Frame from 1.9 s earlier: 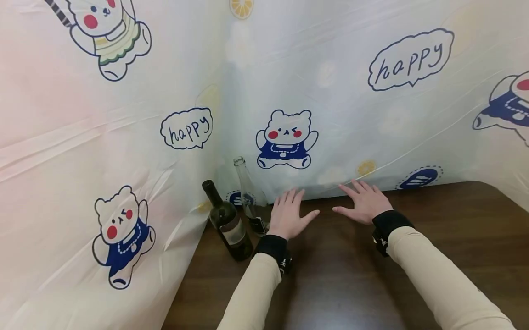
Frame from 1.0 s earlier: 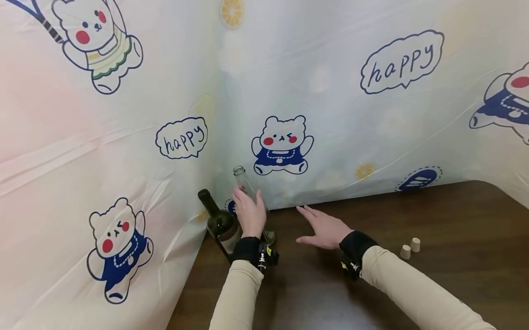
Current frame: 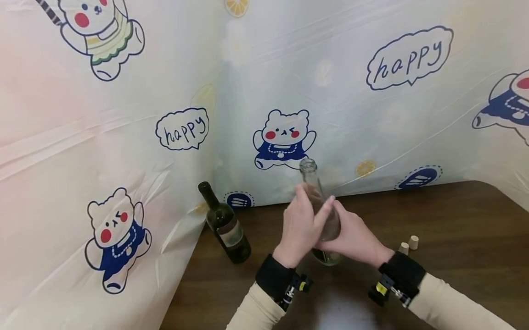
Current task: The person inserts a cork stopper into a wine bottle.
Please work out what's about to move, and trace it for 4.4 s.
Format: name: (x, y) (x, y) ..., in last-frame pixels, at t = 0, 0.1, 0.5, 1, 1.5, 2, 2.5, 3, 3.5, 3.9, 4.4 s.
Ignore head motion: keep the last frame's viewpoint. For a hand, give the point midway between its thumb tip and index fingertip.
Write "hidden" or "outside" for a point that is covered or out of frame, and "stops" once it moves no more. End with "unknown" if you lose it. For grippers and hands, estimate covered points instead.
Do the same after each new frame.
clear glass bottle: (320, 216) (326, 224) (341, 245) (347, 245) stops
cork stopper: (403, 247) (403, 247) (403, 247) (403, 250) (403, 253) (371, 202) (346, 177) (340, 184) (339, 186) (339, 189) (338, 191)
left hand: (316, 193) (322, 201) (339, 225) (346, 225) (345, 224) (345, 224) (346, 224) (346, 224) (346, 224) (344, 227) (344, 227)
right hand: (310, 223) (316, 230) (331, 250) (363, 258) (398, 252) (363, 207) (338, 177) (333, 185) (328, 184) (328, 194) (327, 194)

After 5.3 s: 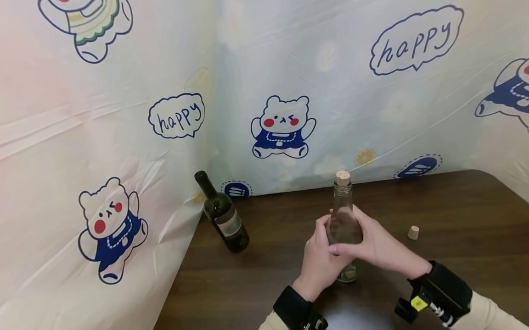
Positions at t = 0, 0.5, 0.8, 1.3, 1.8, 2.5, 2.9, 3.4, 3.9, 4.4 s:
clear glass bottle: (344, 232) (343, 233) (361, 209) (448, 161) (490, 177) stops
dark green wine bottle: (223, 214) (223, 214) (223, 214) (223, 214) (223, 214) (224, 214) (229, 213) (255, 196) (310, 209) (339, 222)
cork stopper: (342, 178) (342, 177) (386, 155) (494, 104) hidden hidden hidden hidden (528, 111) (528, 111)
left hand: (337, 230) (336, 239) (333, 240) (292, 225) (215, 201) (216, 194) (223, 192) (251, 179) (313, 192) (347, 210)
right hand: (325, 226) (329, 239) (345, 217) (429, 169) (485, 168) (487, 171) (497, 165) (448, 148) (331, 207) (324, 235)

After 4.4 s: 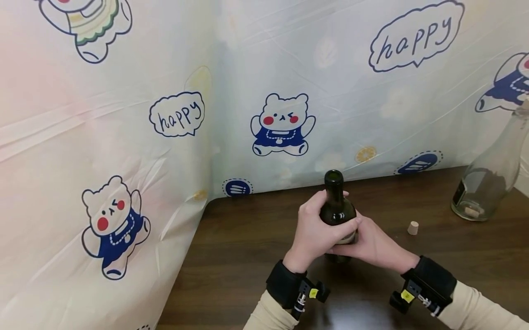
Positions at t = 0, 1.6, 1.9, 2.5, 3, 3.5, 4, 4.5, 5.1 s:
dark green wine bottle: (338, 219) (347, 226) stops
cork stopper: (412, 227) (407, 222) (405, 219) (375, 175) (352, 160) (342, 171) (342, 173) stops
left hand: (345, 207) (354, 213) (354, 214) (353, 215) (353, 214) stops
right hand: (323, 232) (399, 229) (397, 223) (366, 175) (342, 160) (333, 172) (329, 177) stops

